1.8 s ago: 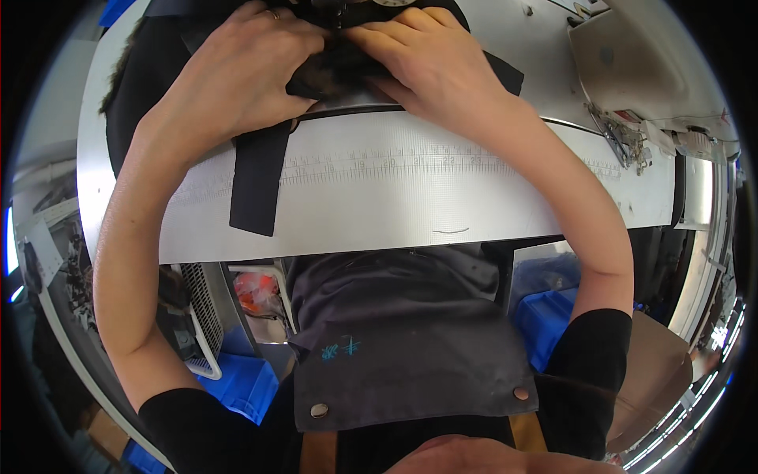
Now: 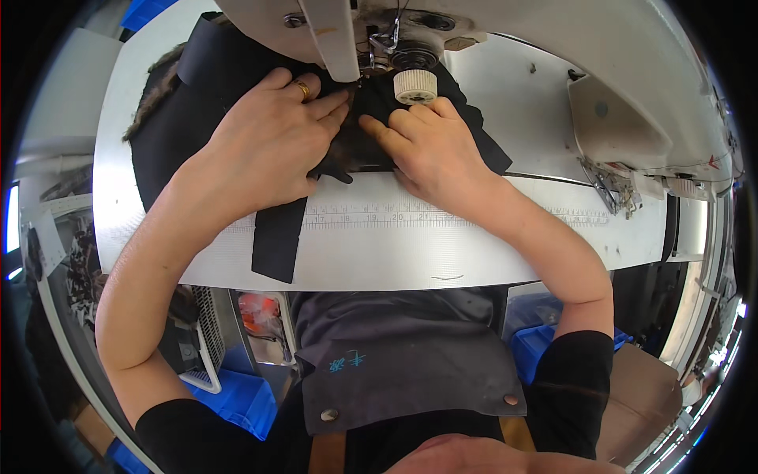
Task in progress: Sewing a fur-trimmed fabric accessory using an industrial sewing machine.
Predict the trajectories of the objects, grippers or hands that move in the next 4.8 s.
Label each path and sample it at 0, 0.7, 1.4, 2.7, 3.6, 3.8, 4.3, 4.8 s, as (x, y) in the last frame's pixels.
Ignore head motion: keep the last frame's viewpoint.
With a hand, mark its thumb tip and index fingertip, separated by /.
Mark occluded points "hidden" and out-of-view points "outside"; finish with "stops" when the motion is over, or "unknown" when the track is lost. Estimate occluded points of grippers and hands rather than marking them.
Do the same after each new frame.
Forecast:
black fur-trimmed fabric piece with straps: (290, 107) (290, 109) (283, 106) (282, 99) (283, 99) (283, 98) (289, 102) (292, 163)
left hand: (307, 162)/(334, 105) (315, 154)/(336, 97) (307, 146)/(335, 102) (320, 122)/(336, 96) (326, 126)/(338, 89) (327, 128)/(338, 89) (324, 159)/(316, 97) (339, 227)/(345, 192)
right hand: (388, 148)/(363, 121) (404, 133)/(360, 99) (403, 135)/(376, 111) (421, 115)/(375, 92) (401, 109)/(383, 91) (405, 110)/(389, 90) (387, 117)/(371, 104) (411, 163)/(386, 127)

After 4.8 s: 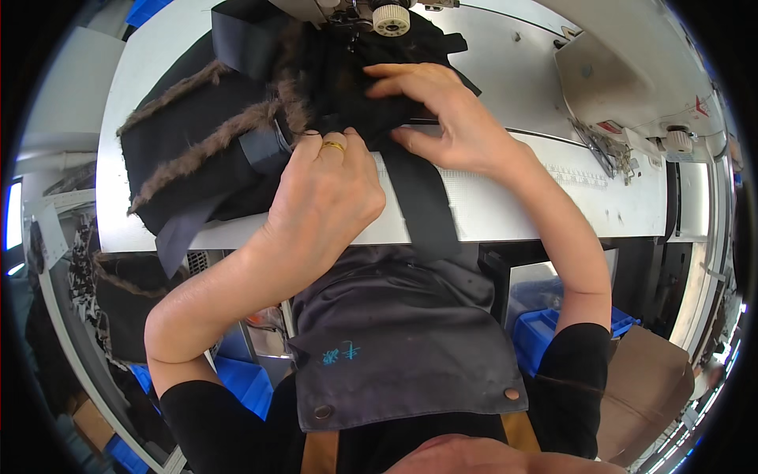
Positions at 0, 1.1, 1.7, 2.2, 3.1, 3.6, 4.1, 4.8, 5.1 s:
left hand: (334, 181)/(340, 146) (325, 132)/(343, 90) (325, 118)/(330, 101) (335, 102)/(326, 105) (343, 91)/(345, 80) (337, 90)/(340, 75) (338, 83)/(340, 69) (339, 75)/(344, 63) (342, 64)/(341, 60)
right hand: (405, 120)/(380, 86) (420, 192)/(436, 181) (403, 142)/(365, 98) (409, 139)/(368, 105) (397, 125)/(380, 110) (410, 111)/(369, 80) (417, 105)/(375, 74) (404, 92)/(391, 81) (428, 88)/(383, 62)

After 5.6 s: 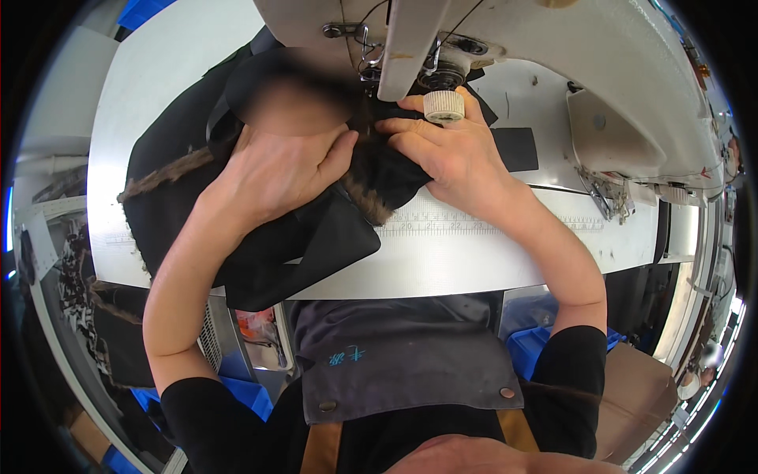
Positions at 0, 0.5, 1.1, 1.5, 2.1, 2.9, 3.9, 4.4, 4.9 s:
black fur-trimmed fabric piece with straps: (294, 164) (293, 161) (291, 155) (291, 148) (294, 141) (297, 169) (285, 186) (280, 192) (275, 184)
left hand: (346, 141)/(334, 133) (348, 129)/(346, 113) (345, 119)/(348, 110) (348, 109)/(342, 107) (342, 83)/(327, 84) (395, 222)/(399, 193) (381, 242)/(358, 247) (329, 292)/(320, 230) (193, 281)/(200, 225)
right hand: (417, 154)/(398, 145) (420, 151)/(395, 133) (427, 145)/(408, 133) (427, 143)/(395, 121) (450, 162)/(461, 120) (417, 164)/(397, 140) (416, 194)/(405, 126) (375, 218)/(365, 157) (387, 216)/(386, 153)

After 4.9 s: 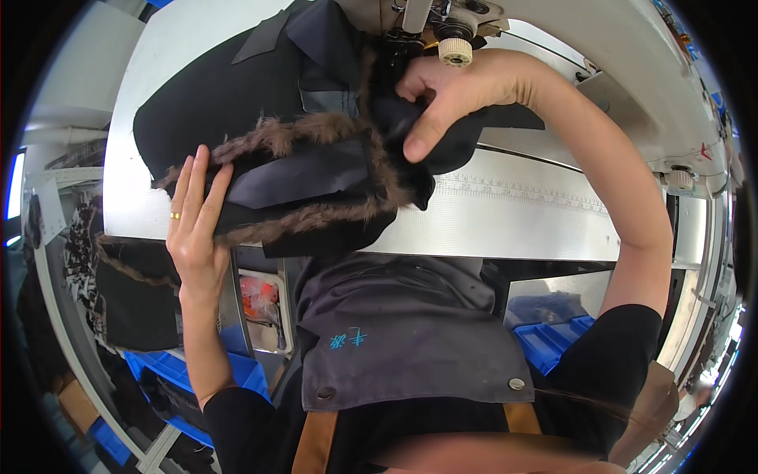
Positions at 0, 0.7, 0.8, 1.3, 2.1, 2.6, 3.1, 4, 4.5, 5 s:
black fur-trimmed fabric piece with straps: (302, 130) (300, 129) (299, 131) (301, 102) (304, 134) (313, 123) (311, 126) (314, 116) stops
left hand: (206, 224)/(223, 165) (211, 212)/(208, 159) (207, 210)/(212, 153) (201, 194)/(207, 138) (470, 328)/(478, 311) (359, 151)/(370, 130) (354, 141)/(370, 117) (323, 122)/(377, 82) (348, 105)/(374, 83) (357, 107)/(379, 75)
right hand: (406, 160)/(407, 119) (425, 179)/(411, 147) (410, 188)/(409, 148) (425, 143)/(415, 116) (430, 194)/(431, 137) (433, 192)/(417, 145) (426, 144)/(419, 125) (432, 154)/(405, 101) (426, 137)/(412, 93) (430, 153)/(400, 97)

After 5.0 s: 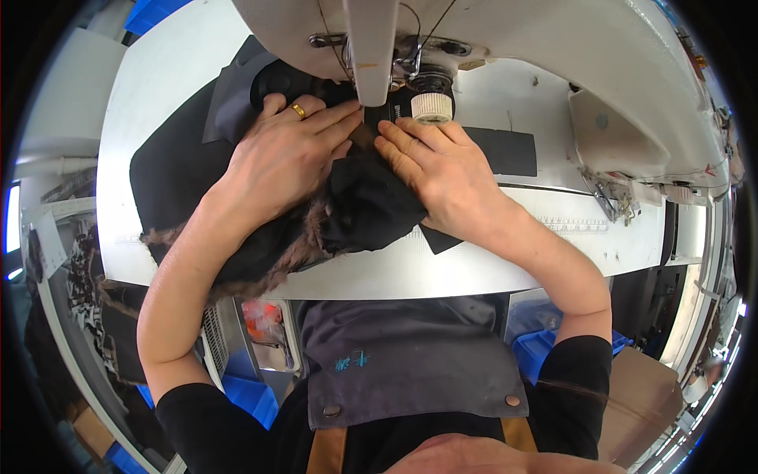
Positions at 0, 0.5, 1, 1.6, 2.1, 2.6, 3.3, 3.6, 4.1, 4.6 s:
left hand: (336, 149)/(356, 112) (332, 150)/(349, 117) (324, 156)/(354, 124) (330, 143)/(352, 113) (335, 142)/(356, 112) (330, 146)/(355, 116) (318, 136)/(340, 118) (319, 141)/(356, 121) (313, 143)/(352, 116) (307, 137)/(332, 118)
right hand: (417, 189)/(380, 135) (415, 192)/(373, 136) (403, 186)/(370, 155) (414, 175)/(383, 129) (417, 168)/(392, 131) (413, 157)/(397, 133) (414, 149)/(398, 125) (415, 141)/(399, 117) (412, 149)/(390, 126) (411, 145)/(389, 123)

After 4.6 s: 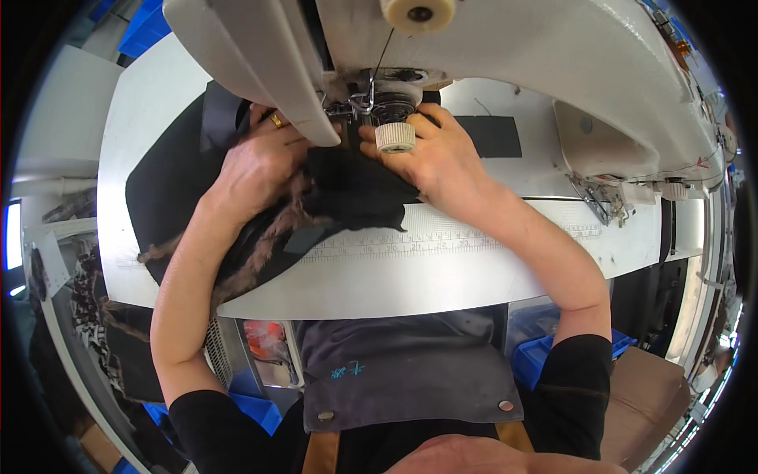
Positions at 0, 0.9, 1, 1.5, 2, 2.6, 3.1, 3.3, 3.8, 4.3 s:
left hand: (294, 163)/(316, 143) (311, 159)/(321, 150) (339, 192)/(330, 189) (340, 169)/(346, 140) (335, 152)/(338, 138) (323, 140)/(327, 126) (323, 131)/(319, 121) (319, 203)/(327, 153) (296, 222)/(302, 190) (296, 223)/(336, 132)
right hand: (394, 165)/(371, 145) (400, 169)/(374, 150) (398, 182)/(374, 164) (393, 185)/(383, 172) (382, 190)/(378, 176) (380, 191)/(375, 175) (377, 194)/(363, 170) (377, 194)/(366, 171) stops

